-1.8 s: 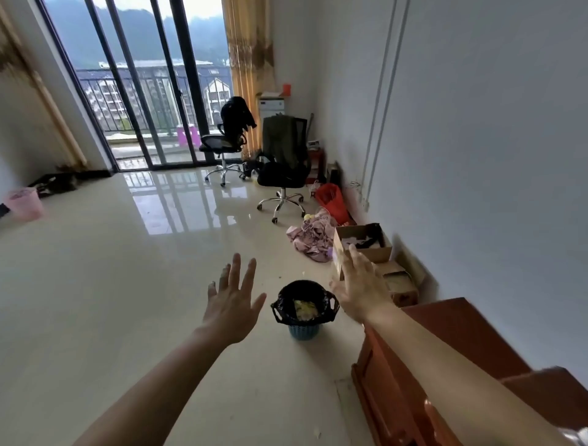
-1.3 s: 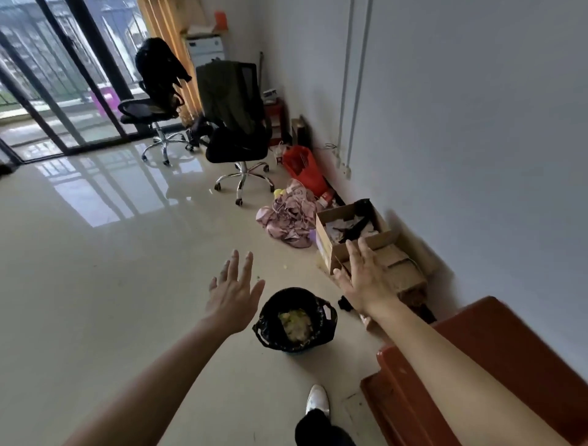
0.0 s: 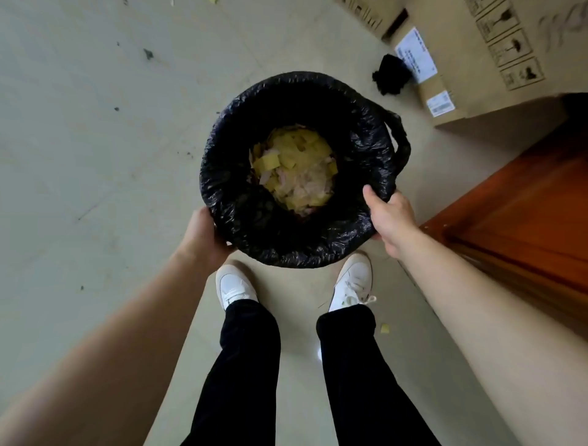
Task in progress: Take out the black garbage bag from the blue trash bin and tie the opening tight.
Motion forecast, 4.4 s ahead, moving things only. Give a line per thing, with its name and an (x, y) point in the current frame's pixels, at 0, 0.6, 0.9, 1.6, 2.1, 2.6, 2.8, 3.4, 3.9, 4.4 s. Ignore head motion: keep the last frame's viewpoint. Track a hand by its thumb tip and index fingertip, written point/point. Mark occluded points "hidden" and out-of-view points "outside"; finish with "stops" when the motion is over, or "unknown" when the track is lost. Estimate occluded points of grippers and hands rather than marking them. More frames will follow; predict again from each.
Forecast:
black garbage bag: (299, 171) (301, 140) (329, 142) (333, 120) (333, 139) (341, 126) (340, 127) hidden outside (117, 298)
left hand: (229, 207)/(240, 204) (259, 151)/(255, 144) (320, 178)/(334, 144) (154, 108)/(149, 92) (261, 181)/(129, 105) (307, 68)/(239, 65) (221, 38)/(266, 80) unknown
right hand: (366, 182)/(366, 193) (345, 192)/(365, 195) (377, 167)/(361, 190) (497, 133)/(488, 139) (433, 180)/(453, 173) (381, 184)/(455, 109) (396, 114)/(423, 92) unknown

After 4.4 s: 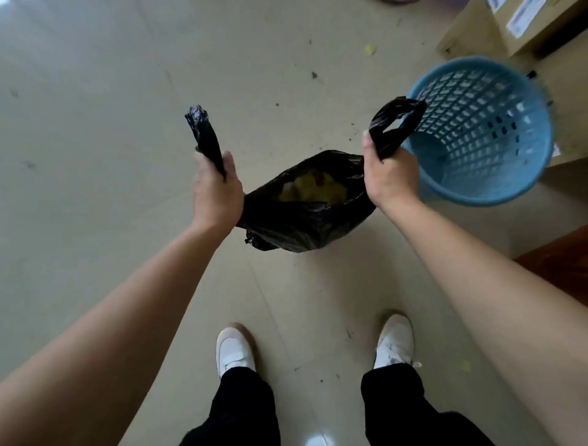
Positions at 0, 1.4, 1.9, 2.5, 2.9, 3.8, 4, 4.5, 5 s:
black garbage bag: (308, 202) (307, 182) (307, 178) (314, 188) (317, 190) (309, 183) (308, 182) (307, 182) (311, 186)
left hand: (224, 151)/(217, 159) (288, 146)/(277, 136) (272, 116)/(265, 125) (306, 139)/(289, 153) (296, 127)/(317, 133) (288, 119)/(294, 130) (290, 123)/(292, 137) (268, 104)/(279, 117) (280, 107)/(280, 136)
right hand: (370, 132)/(370, 167) (329, 146)/(332, 146) (322, 147)/(326, 161) (319, 161)/(327, 147) (341, 129)/(331, 153) (320, 171)/(318, 166) (325, 153)/(331, 121) (318, 151)/(316, 150) (333, 114)/(317, 132)

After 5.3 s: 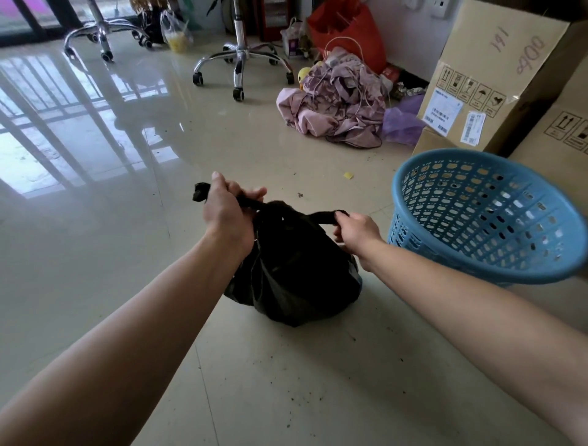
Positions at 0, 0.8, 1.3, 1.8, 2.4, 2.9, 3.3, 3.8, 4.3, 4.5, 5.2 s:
black garbage bag: (294, 267) (273, 282) (281, 257) (293, 272) (295, 274) (298, 265) (301, 260) (292, 309) (296, 302) (297, 300) (277, 270)
left hand: (219, 175)/(234, 193) (214, 217)/(224, 264) (247, 218)/(245, 217) (262, 240)/(266, 250) (266, 245)/(274, 256) (244, 215)/(259, 221) (283, 217)/(280, 209) (274, 200)/(289, 222) (292, 226)/(309, 239) (279, 211)/(307, 221) (283, 225)/(259, 231)
right hand: (337, 213)/(333, 229) (319, 200)/(314, 206) (306, 214)/(304, 214) (322, 237)/(320, 241) (322, 242)/(325, 252) (335, 220)/(333, 230) (314, 212)/(316, 219) (299, 251)/(301, 252) (307, 185)/(298, 199) (319, 180)/(312, 190) (334, 194)/(341, 200)

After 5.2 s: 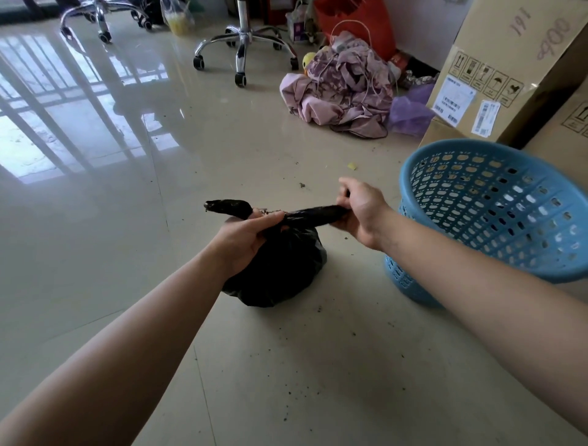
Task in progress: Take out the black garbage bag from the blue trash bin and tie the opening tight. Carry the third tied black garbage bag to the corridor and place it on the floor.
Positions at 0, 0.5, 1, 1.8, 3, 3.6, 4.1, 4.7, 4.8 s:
black garbage bag: (277, 262) (288, 294) (287, 280) (280, 286) (287, 282) (295, 285) (295, 300) (242, 131) outside
left hand: (285, 216)/(258, 221) (289, 263)/(269, 237) (259, 233)/(253, 230) (258, 235)/(269, 233) (283, 234)/(276, 224) (275, 246)/(266, 255) (260, 294)/(253, 304) (127, 78)/(113, 137) unknown
right hand: (339, 184)/(346, 191) (311, 256)/(284, 218) (304, 256)/(308, 258) (299, 267)/(307, 258) (300, 224)/(307, 225) (325, 259)/(333, 251) (319, 292)/(332, 270) (327, 118)/(345, 86) outside

